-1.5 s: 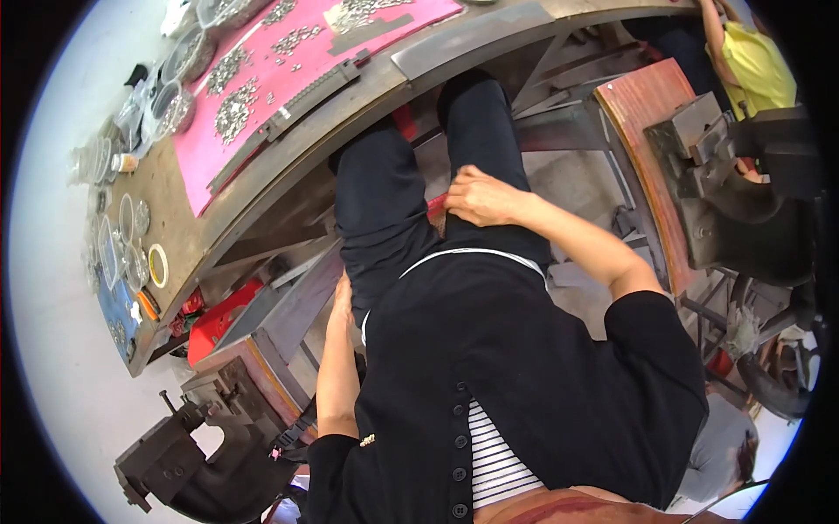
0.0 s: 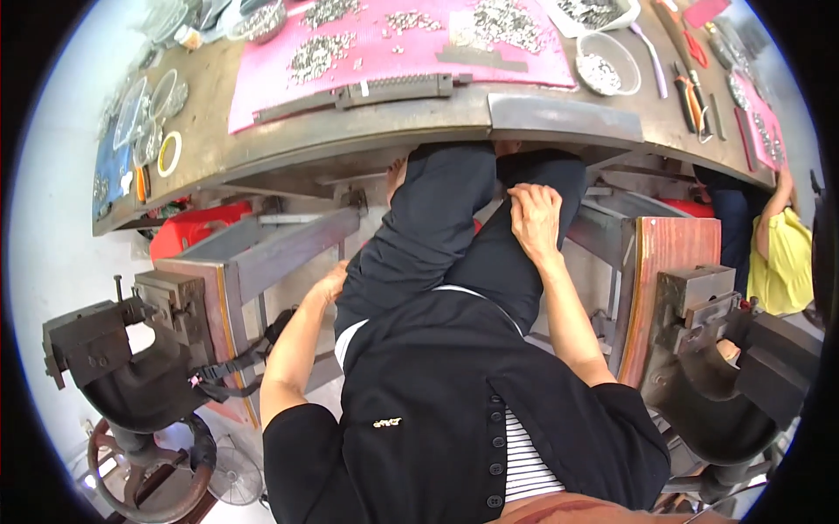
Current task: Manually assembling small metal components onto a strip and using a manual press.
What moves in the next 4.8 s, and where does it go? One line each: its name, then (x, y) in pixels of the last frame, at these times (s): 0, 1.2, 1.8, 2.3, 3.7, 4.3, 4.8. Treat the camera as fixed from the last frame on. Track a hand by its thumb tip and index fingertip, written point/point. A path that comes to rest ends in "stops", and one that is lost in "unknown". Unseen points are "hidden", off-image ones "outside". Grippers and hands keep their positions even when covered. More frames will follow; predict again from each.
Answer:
long dark metal assembly jig: (359, 92) (359, 92) (359, 92) (359, 92) (359, 92) (367, 96) (381, 98)
left hand: (362, 253)/(373, 258) (363, 242)/(373, 248) (377, 230)/(394, 249) (372, 240)/(369, 243) (372, 231)/(368, 241) (374, 116)/(356, 82) (391, 115)/(374, 87)
right hand: (516, 199)/(514, 191) (513, 200)/(509, 193) (510, 200)/(508, 193) (515, 201)/(511, 195) (516, 208)/(513, 201) (513, 131)/(514, 114) (477, 110)/(486, 77)

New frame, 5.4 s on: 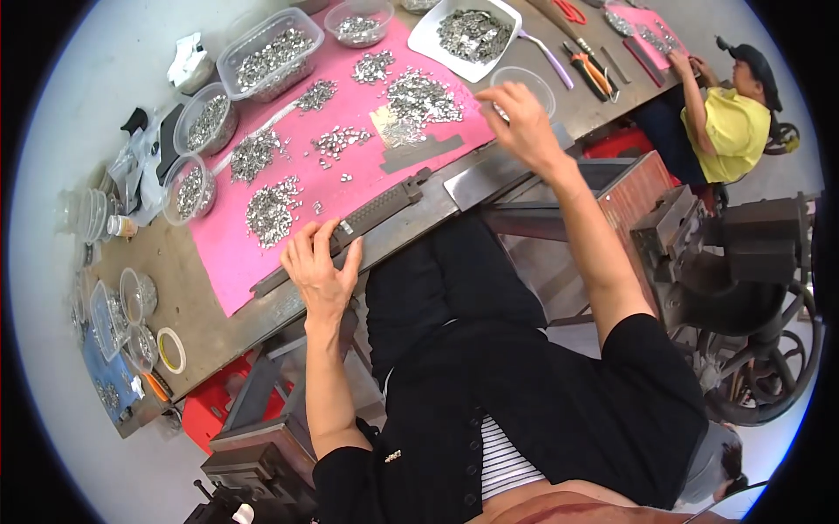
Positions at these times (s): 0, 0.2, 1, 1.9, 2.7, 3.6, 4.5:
left hand: (354, 240)/(332, 218) (350, 240)/(327, 221) (423, 140)/(415, 135) (372, 181)/(363, 177) (354, 190)/(352, 188) (345, 195)/(344, 190) (369, 194)/(367, 190)
right hand: (486, 109)/(480, 96) (470, 101)/(469, 97) (469, 136)/(469, 131) (416, 173)/(417, 169) (466, 130)/(462, 119) (480, 114)/(475, 108) (464, 113)/(467, 109)

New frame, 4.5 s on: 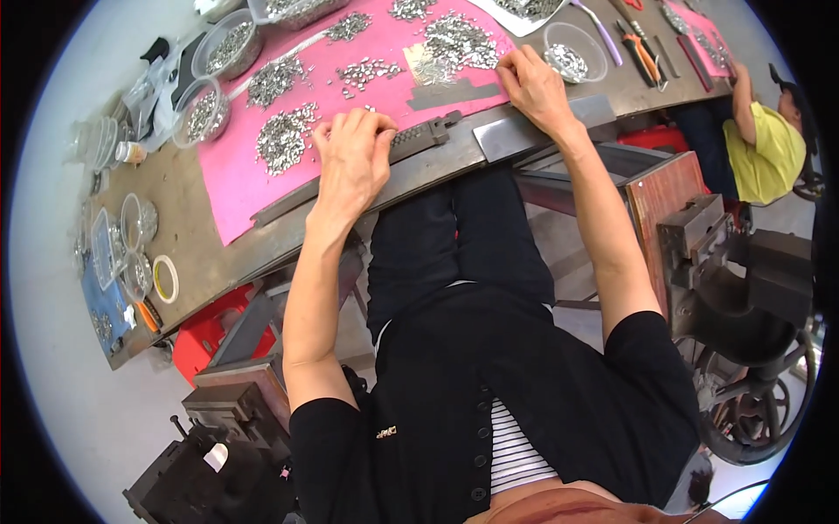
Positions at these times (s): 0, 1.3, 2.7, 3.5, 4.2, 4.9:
left hand: (389, 133)/(388, 128) (314, 166)/(308, 163) (313, 161)/(308, 157) (311, 169)/(306, 164) (328, 163)/(329, 157) (367, 160)/(360, 149)
right hand: (502, 67)/(506, 63) (477, 84)/(483, 81) (557, 36)/(558, 31) (552, 35)/(552, 32) (483, 94)/(477, 87) (460, 102)/(460, 98)

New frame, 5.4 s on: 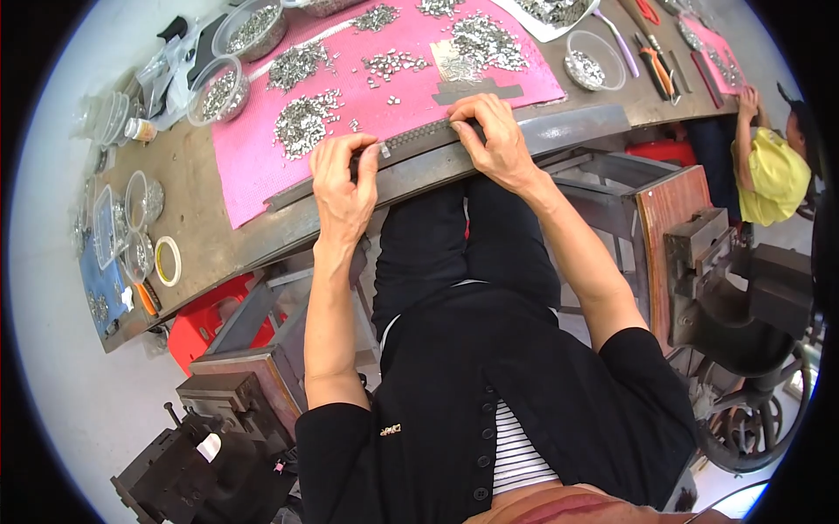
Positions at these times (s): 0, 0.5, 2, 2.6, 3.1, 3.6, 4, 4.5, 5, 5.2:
left hand: (373, 147)/(369, 142) (349, 156)/(344, 151) (326, 134)/(323, 130) (330, 139)/(327, 135) (334, 136)/(335, 128) (332, 140)/(330, 135) (326, 142)/(325, 138) (332, 144)/(328, 140) (396, 145)/(393, 139) (403, 143)/(399, 138)
right hand: (455, 124)/(458, 120) (458, 126)/(459, 117) (414, 144)/(409, 135) (343, 111)/(347, 103) (365, 104)/(365, 99) (386, 112)/(389, 106) (390, 102)/(388, 97) (386, 106)/(385, 101) (424, 135)/(424, 127) (423, 137)/(421, 131)

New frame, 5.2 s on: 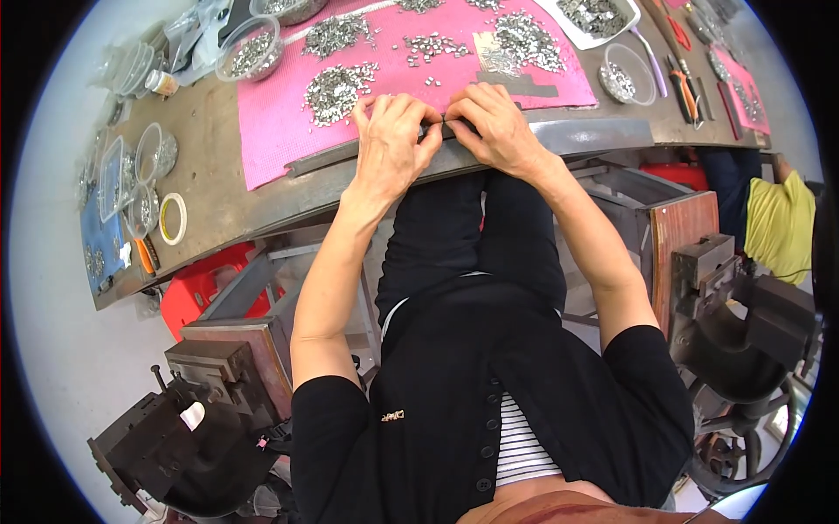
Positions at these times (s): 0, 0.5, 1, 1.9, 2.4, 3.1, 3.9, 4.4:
left hand: (435, 126)/(431, 120) (429, 126)/(419, 111) (361, 111)/(356, 104) (357, 122)/(351, 116) (350, 119)/(351, 114) (446, 123)/(443, 115) (336, 117)/(331, 110) (342, 128)/(336, 124)
right hand: (455, 123)/(454, 116) (447, 125)/(451, 109) (409, 87)/(405, 81) (385, 75)/(383, 69) (419, 77)/(421, 71) (486, 106)/(485, 98) (474, 117)/(484, 101) (491, 109)/(500, 96)

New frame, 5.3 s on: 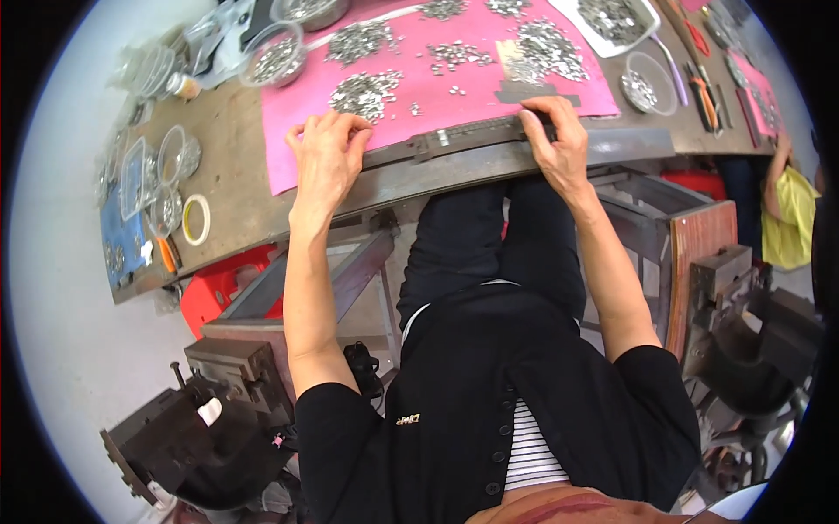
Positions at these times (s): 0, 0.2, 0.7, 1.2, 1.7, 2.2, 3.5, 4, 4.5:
left hand: (369, 134)/(367, 130) (450, 129)/(450, 122) (479, 130)/(478, 122) (422, 161)/(400, 148) (425, 165)/(405, 156) (424, 152)/(406, 137) (435, 74)/(433, 66) (434, 78)/(428, 68) (444, 136)/(438, 127)
right hand: (522, 113)/(528, 106) (524, 109)/(530, 102) (526, 109)/(530, 102) (517, 144)/(526, 122) (522, 149)/(532, 128) (519, 137)/(525, 116) (461, 94)/(457, 83) (454, 95)/(452, 85) (463, 112)/(464, 107)

